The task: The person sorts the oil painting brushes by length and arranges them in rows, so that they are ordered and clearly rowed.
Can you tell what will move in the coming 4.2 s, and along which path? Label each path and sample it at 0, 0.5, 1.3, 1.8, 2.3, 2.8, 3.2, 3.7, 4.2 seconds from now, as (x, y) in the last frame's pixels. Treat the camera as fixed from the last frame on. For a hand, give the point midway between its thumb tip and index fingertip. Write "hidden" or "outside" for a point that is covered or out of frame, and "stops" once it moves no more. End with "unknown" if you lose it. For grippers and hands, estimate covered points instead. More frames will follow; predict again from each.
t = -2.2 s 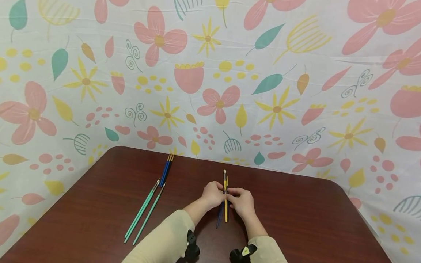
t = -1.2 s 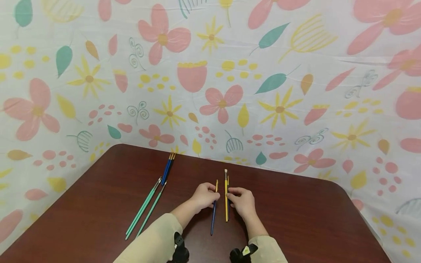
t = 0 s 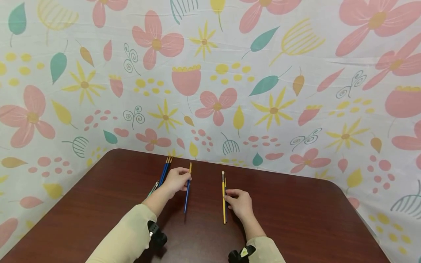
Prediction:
short blue paintbrush: (188, 190) (171, 182) (154, 170) (157, 167) (161, 167) (159, 169) stops
left hand: (196, 173) (180, 166) (162, 161) (166, 156) (168, 158) (168, 160) (167, 158) (169, 161) (169, 161)

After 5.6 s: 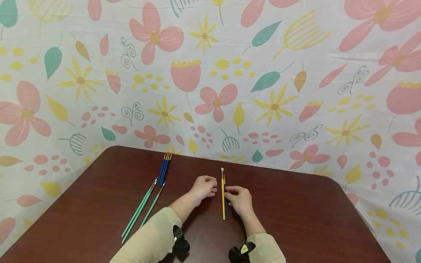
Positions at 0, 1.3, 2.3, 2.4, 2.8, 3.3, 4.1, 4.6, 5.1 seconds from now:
long yellow paintbrush: (223, 194) (222, 194) (217, 194) (215, 194) (211, 194) (198, 196) (171, 190) (154, 187) (141, 191)
left hand: (223, 180) (230, 186) (226, 186) (225, 185) (219, 185) (206, 181) (181, 173) (166, 174) (153, 179)

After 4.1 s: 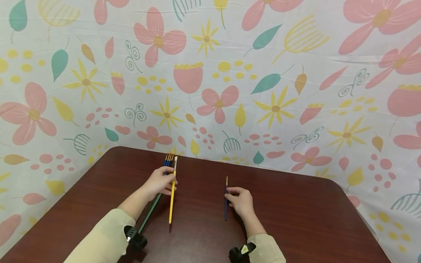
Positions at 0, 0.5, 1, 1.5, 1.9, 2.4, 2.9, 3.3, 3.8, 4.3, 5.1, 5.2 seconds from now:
long yellow paintbrush: (173, 190) (155, 187) (143, 191) (140, 200) (143, 203) stops
short dark blue paintbrush: (226, 198) (226, 198) (227, 198) (227, 198) (227, 198) (226, 195) (225, 191) (218, 188) (203, 178) (192, 173) (182, 169) (182, 169)
left hand: (182, 173) (168, 174) (155, 179) (154, 189) (156, 194) stops
right hand: (232, 192) (233, 192) (233, 192) (233, 192) (233, 192) (231, 191) (231, 189) (224, 182) (211, 170) (200, 165) (192, 161) (190, 162)

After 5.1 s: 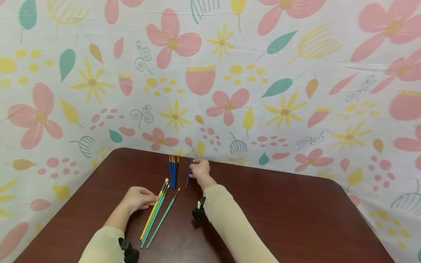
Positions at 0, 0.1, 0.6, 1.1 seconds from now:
short dark blue paintbrush: (189, 170) (189, 170) (182, 172) (178, 172)
right hand: (198, 163) (197, 164) (191, 165) (189, 169)

